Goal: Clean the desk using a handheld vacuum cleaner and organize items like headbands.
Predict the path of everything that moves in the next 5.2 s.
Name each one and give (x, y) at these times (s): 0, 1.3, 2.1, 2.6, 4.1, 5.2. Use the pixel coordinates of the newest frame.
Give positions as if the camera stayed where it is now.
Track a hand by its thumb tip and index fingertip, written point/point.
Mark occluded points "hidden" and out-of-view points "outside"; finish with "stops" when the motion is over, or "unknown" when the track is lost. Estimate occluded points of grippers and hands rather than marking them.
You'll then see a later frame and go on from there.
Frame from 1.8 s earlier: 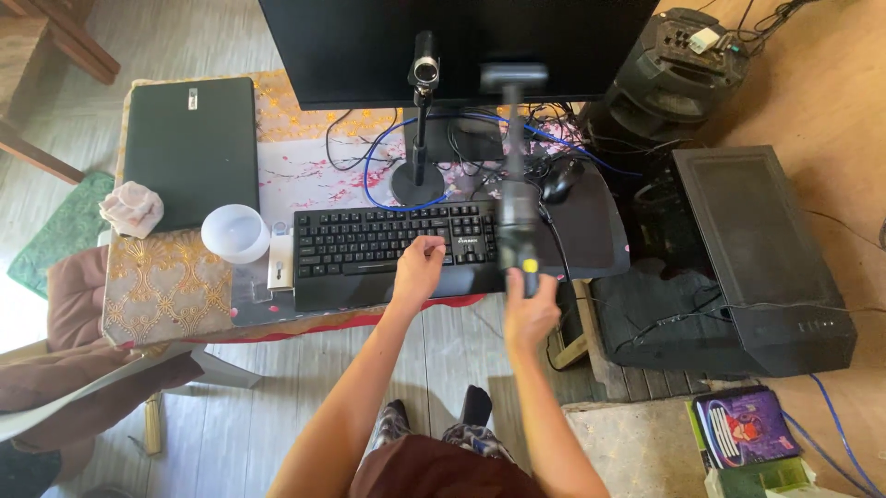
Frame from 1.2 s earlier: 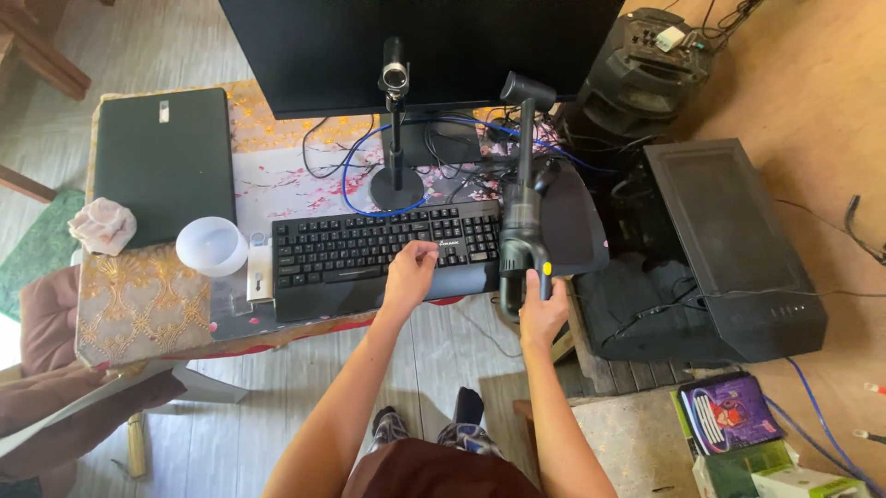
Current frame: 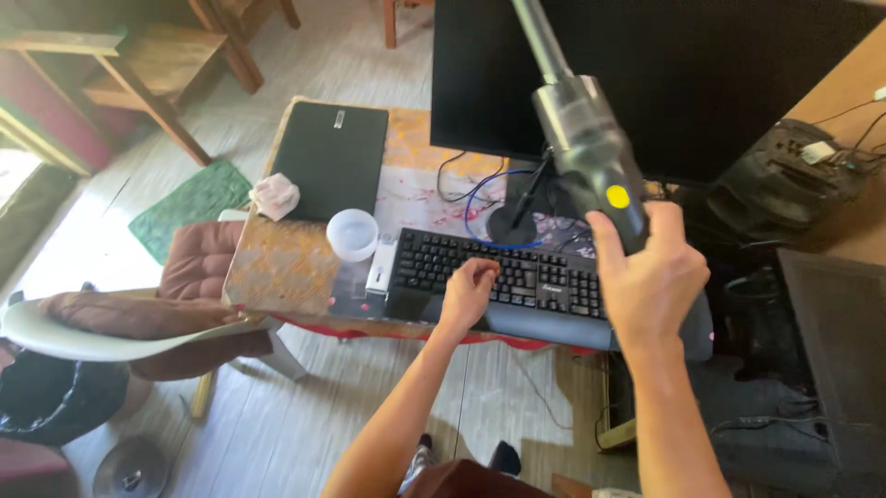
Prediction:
black handheld vacuum cleaner: (584, 138) (382, 171) (365, 141) (349, 137) (347, 164) (324, 155)
crumpled pale pink cloth: (274, 195) (274, 195) (264, 186) (254, 200) (208, 133) (208, 133)
translucent white plastic cup: (353, 234) (353, 234) (353, 234) (353, 234) (310, 145) (300, 130)
left hand: (490, 270)/(493, 266) (352, 277)/(356, 273) (299, 200)/(280, 174) (235, 186)/(240, 190) (305, 162)/(303, 155) (275, 165)/(269, 150)
right hand: (592, 213)/(636, 214) (389, 166)/(414, 160) (376, 133)/(399, 122) (368, 134)/(391, 129) (365, 190)/(393, 199) (325, 197)/(334, 207)

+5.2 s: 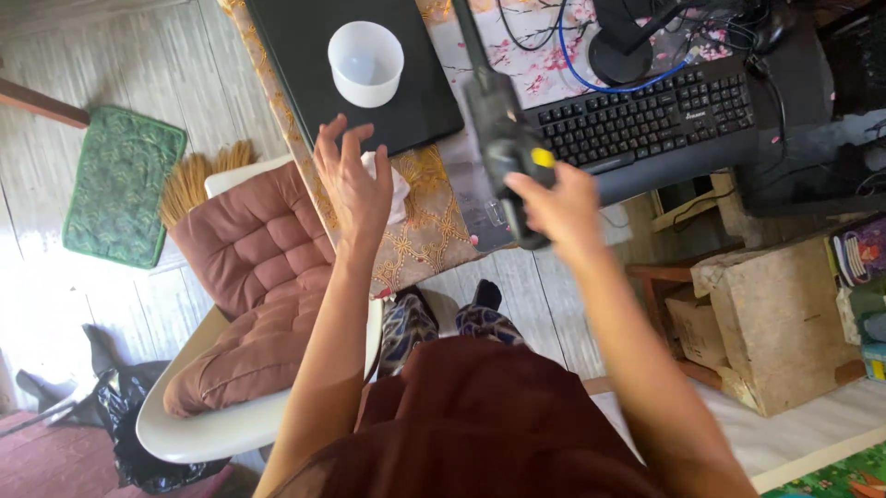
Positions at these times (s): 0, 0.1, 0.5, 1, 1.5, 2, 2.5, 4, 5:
black handheld vacuum cleaner: (496, 118) (474, 106) (435, 99) (421, 83) (424, 83) (456, 110) stops
crumpled pale pink cloth: (389, 188) (389, 188) (385, 178) (368, 188) (368, 188) (368, 188) (368, 188) hidden hidden
thin black headband: (777, 100) (777, 100) (777, 100) (777, 100) (777, 100) (777, 100) (765, 84) (858, 261) (832, 259)
left hand: (382, 151)/(368, 133) (380, 168)/(371, 149) (401, 194)/(395, 178) (434, 184)/(425, 161) (470, 157)/(468, 133) (635, 149)/(643, 131) (722, 149)/(727, 138) (761, 257)/(755, 253) (760, 221)/(751, 217)
right hand: (514, 178)/(527, 187) (483, 163)/(493, 161) (453, 159)/(462, 162) (451, 153)/(482, 128) (467, 151)/(503, 130) (645, 151)/(642, 149) (754, 105)/(765, 91) outside/(880, 274) (770, 227)/(765, 231)

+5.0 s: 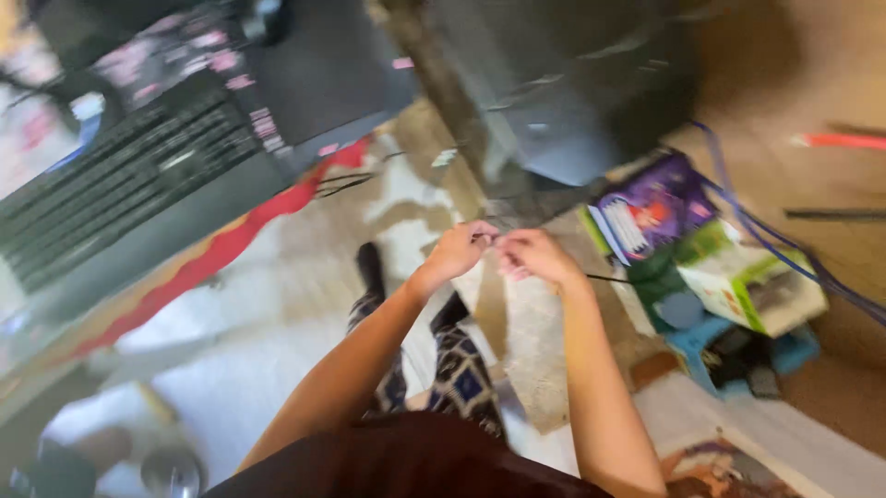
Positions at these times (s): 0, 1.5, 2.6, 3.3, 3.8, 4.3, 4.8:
black wired computer mouse: (263, 17) (316, 24) (348, 74) (348, 74) (348, 74) (365, 86) (355, 110)
left hand: (489, 237)/(491, 230) (349, 58)/(303, 27) (312, 100)/(303, 96) (342, 111)/(336, 108) (322, 47)/(324, 43) (369, 84)/(353, 83) (359, 138)/(351, 127)
right hand: (506, 243)/(499, 250) (414, 101)/(408, 84) (384, 137)/(382, 134) outside outside (407, 12)/(400, 21) (366, 108)/(377, 83)

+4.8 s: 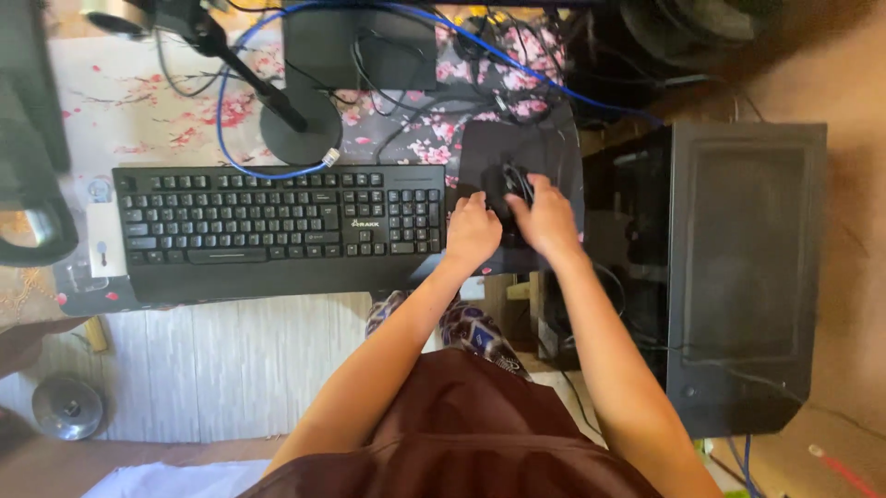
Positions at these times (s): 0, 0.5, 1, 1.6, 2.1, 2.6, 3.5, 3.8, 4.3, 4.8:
crumpled pale pink cloth: hidden outside outside outside outside (207, 149) (197, 145) stops
white rectangular cleaning kit case: (105, 237) (105, 237) (105, 237) (105, 237) (105, 237) (105, 237) (101, 206) (206, 183) (322, 187) (322, 178)
black wired computer mouse: (512, 194) (518, 215) stops
left hand: (489, 207)/(482, 189) (442, 204)/(446, 187) (171, 244)/(172, 231) outside outside (74, 259)/(58, 238) (109, 227)/(81, 222) (215, 196)/(197, 182) (318, 189)/(321, 185) (316, 181)/(320, 175)
right hand: (519, 193)/(540, 175) (520, 169)/(549, 149) (216, 223)/(214, 212) (22, 148)/(26, 147) (82, 155)/(92, 160) (183, 161)/(176, 133) (144, 197)/(134, 178) (217, 174)/(209, 135) (330, 145)/(326, 121) (406, 36)/outside

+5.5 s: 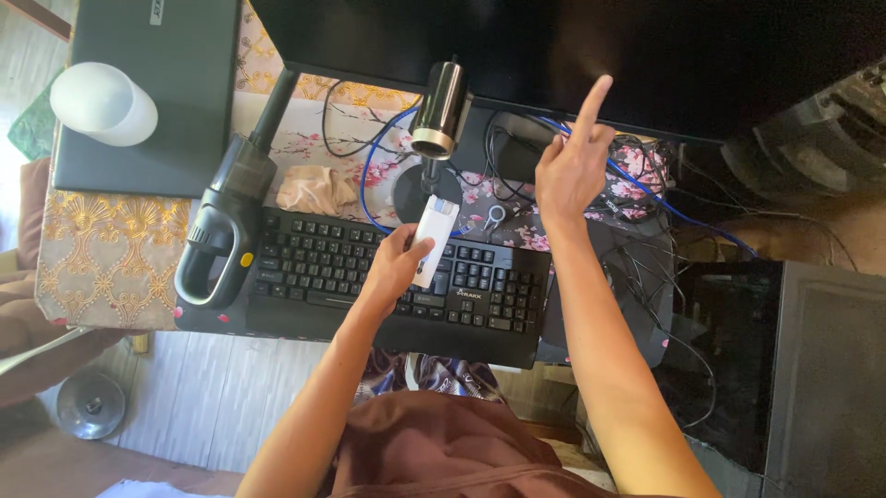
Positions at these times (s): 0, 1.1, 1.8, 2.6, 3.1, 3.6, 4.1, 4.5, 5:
white rectangular cleaning kit case: (433, 239) (441, 246) (445, 244) (429, 255) (428, 259) (419, 270) (350, 228) (362, 189) (380, 194)
small clear spray bottle: hidden hidden hidden hidden (470, 230) (499, 220) (497, 242) (476, 239) (468, 242)
left hand: (431, 241)/(430, 236) (441, 247)/(441, 240) (444, 251)/(448, 231) (441, 255)/(432, 238) (436, 261)/(434, 238) (431, 261)/(431, 248) (358, 222)/(355, 209) (372, 192)/(361, 173) (397, 190)/(368, 183)
right hand: (561, 141)/(612, 87) (550, 160)/(563, 97) (467, 217)/(461, 203) (463, 230)/(466, 226) (487, 217)/(486, 204) (536, 193)/(535, 189) (497, 226)/(490, 200) (485, 235)/(464, 215) (477, 244)/(461, 236)

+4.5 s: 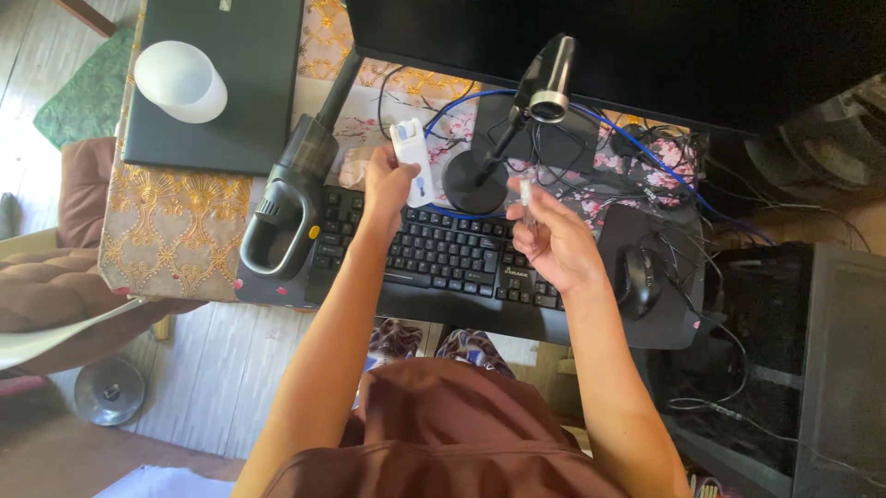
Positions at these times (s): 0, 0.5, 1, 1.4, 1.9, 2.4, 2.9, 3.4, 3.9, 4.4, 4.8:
small clear spray bottle: (526, 205) (515, 210) (506, 232) (574, 223) (619, 185) (626, 162) (630, 152) (640, 158) (587, 157) (587, 181) (583, 72)
black and chrome desk microphone on round stand: (507, 136) (507, 136) (507, 136) (507, 136) (512, 137) (464, 136) (471, 140) stops
left hand: (417, 167)/(406, 149) (434, 170)/(407, 162) (501, 201)/(504, 200) (480, 171)/(482, 177) (506, 169)/(486, 153) (468, 166)/(448, 153) (467, 204)/(454, 188) (456, 207)/(452, 196) (458, 207)/(457, 197) (455, 206)/(454, 196) (453, 201)/(451, 190)
right hand: (536, 201)/(514, 183) (524, 211)/(508, 205) (516, 222)/(501, 238) (586, 229)/(568, 246) (627, 188)/(604, 197) (641, 163)/(610, 170) (667, 131)/(616, 156) (675, 128)/(632, 166) (604, 124)/(584, 173) (600, 153)/(587, 198) (605, 23)/(582, 108)

